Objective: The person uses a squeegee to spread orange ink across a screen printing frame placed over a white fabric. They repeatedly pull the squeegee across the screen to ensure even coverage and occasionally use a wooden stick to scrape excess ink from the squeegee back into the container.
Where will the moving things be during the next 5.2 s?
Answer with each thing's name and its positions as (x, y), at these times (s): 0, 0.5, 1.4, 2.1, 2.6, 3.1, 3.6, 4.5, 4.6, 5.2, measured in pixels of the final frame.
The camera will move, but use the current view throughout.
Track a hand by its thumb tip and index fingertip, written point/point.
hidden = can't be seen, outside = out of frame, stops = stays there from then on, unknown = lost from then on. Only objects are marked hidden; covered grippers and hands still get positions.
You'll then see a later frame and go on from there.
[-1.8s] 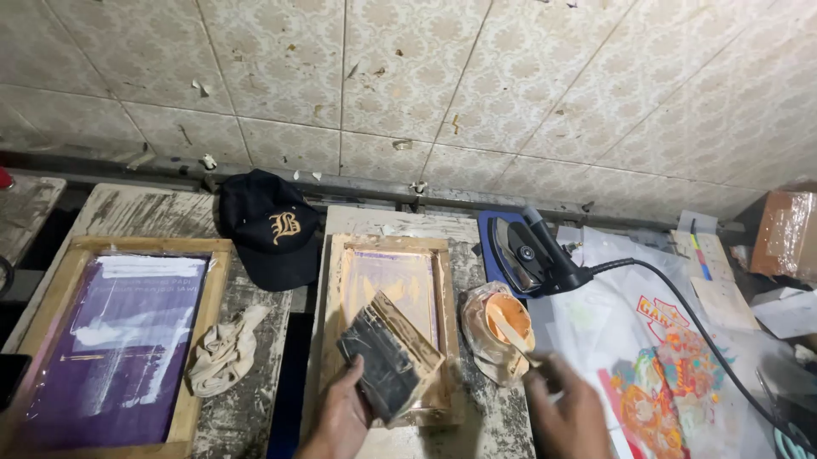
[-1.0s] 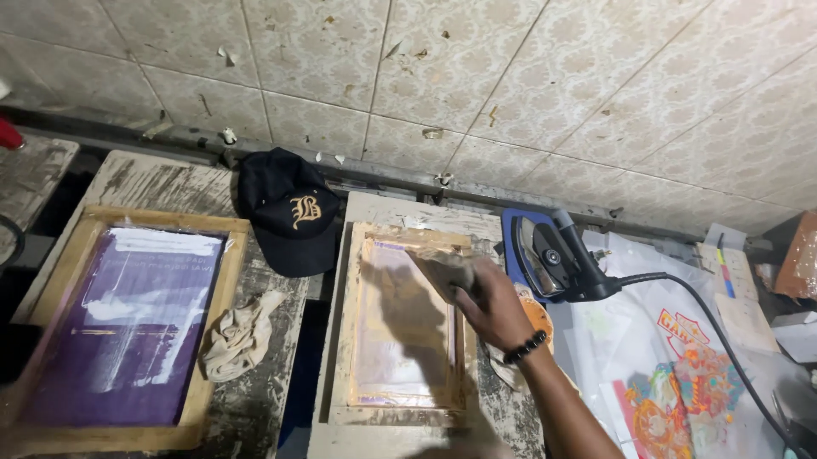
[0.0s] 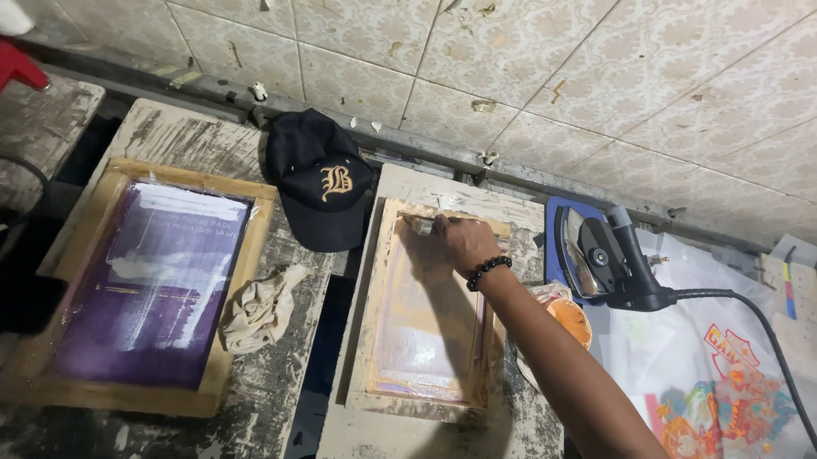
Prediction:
dark ink-stained squeegee: (430, 228) (436, 224) (447, 255) (446, 246) (437, 215) (440, 223) (445, 234) (439, 254) (439, 263) (443, 256)
right hand: (456, 244)/(451, 234) (446, 228)/(444, 224) (440, 275)/(436, 242) (434, 267)/(431, 237) (448, 216)/(444, 220) (448, 229)/(449, 224) (454, 235)/(450, 242) (427, 258)/(426, 259) stops

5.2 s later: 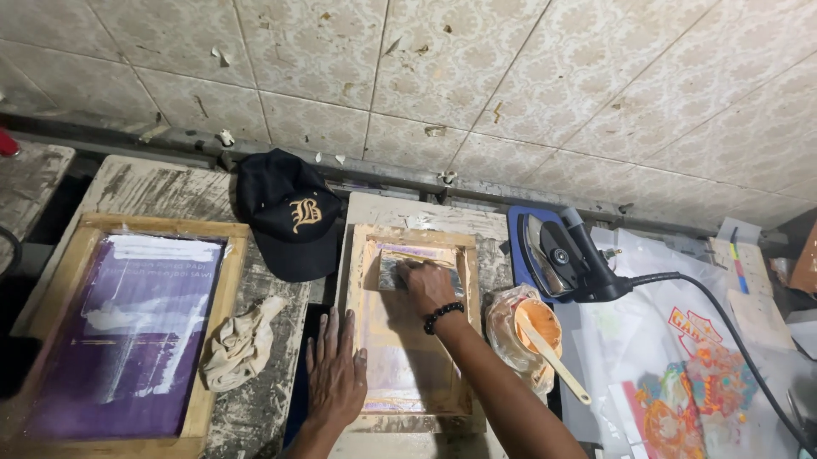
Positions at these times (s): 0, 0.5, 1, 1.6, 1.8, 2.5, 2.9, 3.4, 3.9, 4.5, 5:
dark ink-stained squeegee: (419, 273) (411, 318) (416, 290) (415, 272) (413, 300) (409, 309) (419, 261) (420, 270) (417, 316) (415, 339) (447, 308)
right hand: (405, 277)/(404, 278) (400, 320)/(399, 322) (411, 325)/(397, 282) (416, 273)/(416, 281) (404, 299)/(400, 302) (398, 340)/(390, 298) (412, 268)/(412, 271) (418, 268)/(423, 277) (416, 316)/(420, 322) (412, 351)/(414, 349) (448, 298)/(468, 276)

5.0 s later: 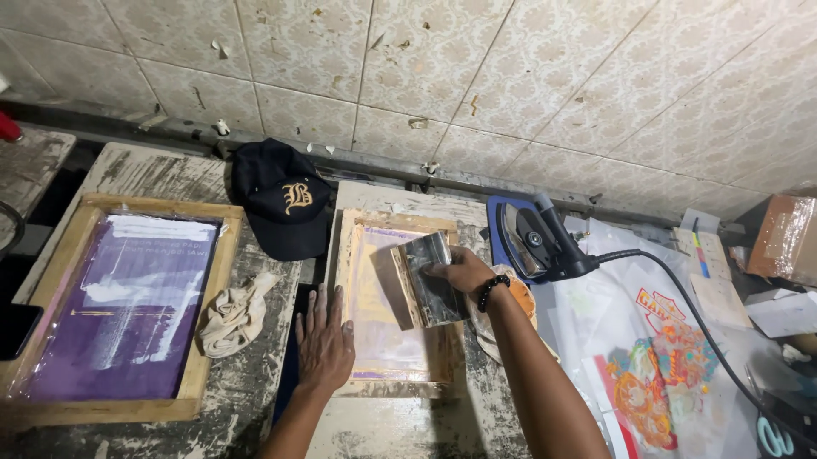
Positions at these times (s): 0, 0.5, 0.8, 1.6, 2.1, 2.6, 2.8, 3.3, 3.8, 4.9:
dark ink-stained squeegee: (428, 280) (401, 257) (404, 269) (390, 262) (391, 307) (397, 276) (399, 244) (394, 283) (405, 303) (384, 323)
left hand: (348, 324)/(339, 285) (348, 324)/(338, 286) (347, 324)/(338, 287) (347, 323)/(338, 286) (345, 331)/(338, 287) (348, 323)/(337, 286) (348, 325)/(338, 287) (347, 327)/(338, 286) (337, 336)/(330, 307) (355, 300)/(347, 294)
right hand: (428, 269)/(448, 253) (414, 266)/(409, 262) (384, 285)/(386, 266) (387, 254)/(388, 272) (396, 301)/(390, 303) (398, 271)/(390, 275) (396, 244)/(400, 254) (398, 289)/(394, 291) (410, 318)/(409, 308) (522, 355)/(548, 336)

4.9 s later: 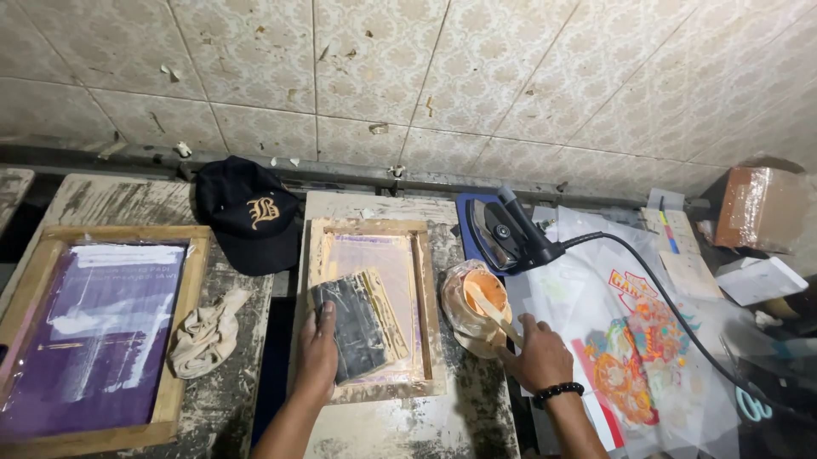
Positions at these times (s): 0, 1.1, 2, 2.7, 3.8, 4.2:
dark ink-stained squeegee: (359, 325) (366, 341) (359, 336) (360, 317) (289, 315) (285, 316)
flat wooden stick: (499, 319) (475, 293) (437, 311) (431, 349) (386, 301) (374, 312)
left hand: (327, 305)/(322, 301) (339, 309)/(325, 307) (336, 298)/(326, 295) (340, 280)/(329, 277) (256, 285)/(252, 283) (252, 287)/(243, 288)
right hand: (498, 344)/(522, 323) (506, 330)/(505, 338) (474, 328)/(481, 335) (475, 361)/(482, 364) (399, 349)/(400, 309) (390, 356)/(389, 318)

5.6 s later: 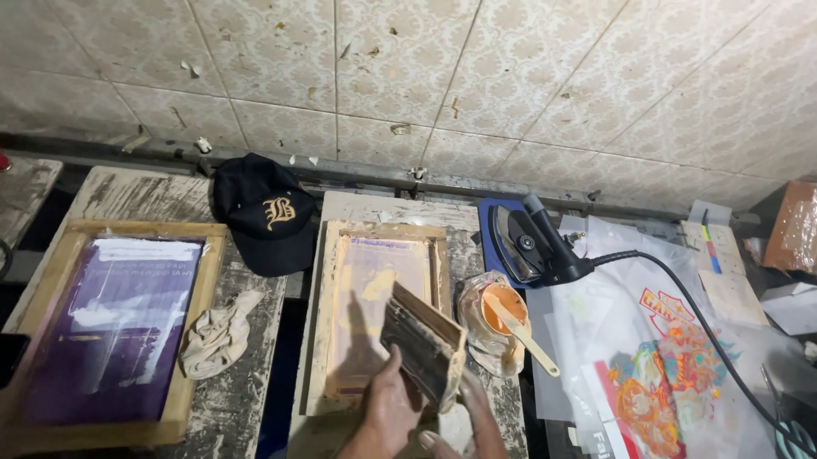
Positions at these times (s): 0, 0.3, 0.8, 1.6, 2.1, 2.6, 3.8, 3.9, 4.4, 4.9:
dark ink-stained squeegee: (423, 346) (441, 344) (386, 249) (369, 276) (372, 304) (391, 337) (376, 300) (373, 323) (386, 308) (380, 272)
left hand: (396, 346)/(413, 349) (415, 369)/(414, 358) (330, 356)/(316, 331) stops
right hand: (427, 431)/(453, 364) (427, 363)/(432, 354) (402, 257)/(400, 256) (375, 278)/(373, 274) (375, 303)/(367, 296) (393, 328)/(384, 322) (377, 295)/(375, 292) (380, 321)/(373, 312) (388, 319)/(375, 297) (394, 274)/(385, 272)

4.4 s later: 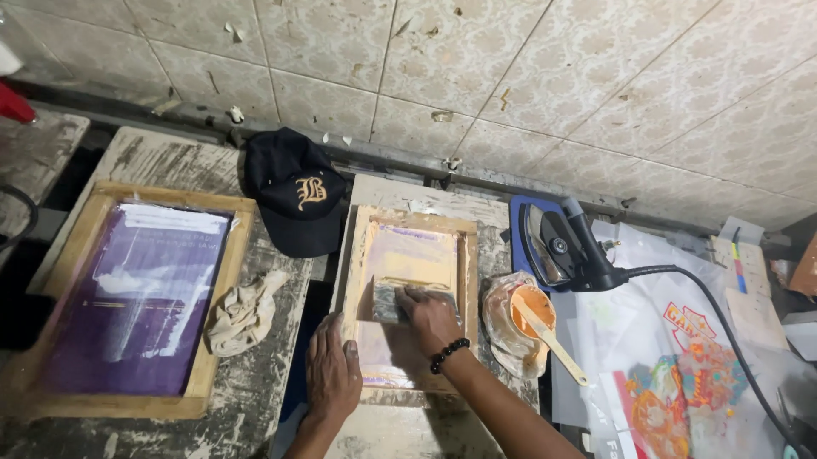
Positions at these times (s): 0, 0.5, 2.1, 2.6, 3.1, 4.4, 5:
dark ink-stained squeegee: (411, 303) (407, 266) (406, 277) (402, 264) (387, 331) (396, 334) (397, 300)
right hand: (412, 315)/(401, 292) (421, 269)/(412, 267) (414, 295)/(403, 279) (411, 273)/(405, 268) (398, 326)/(395, 328) (405, 329)/(403, 325) (411, 294)/(397, 289)

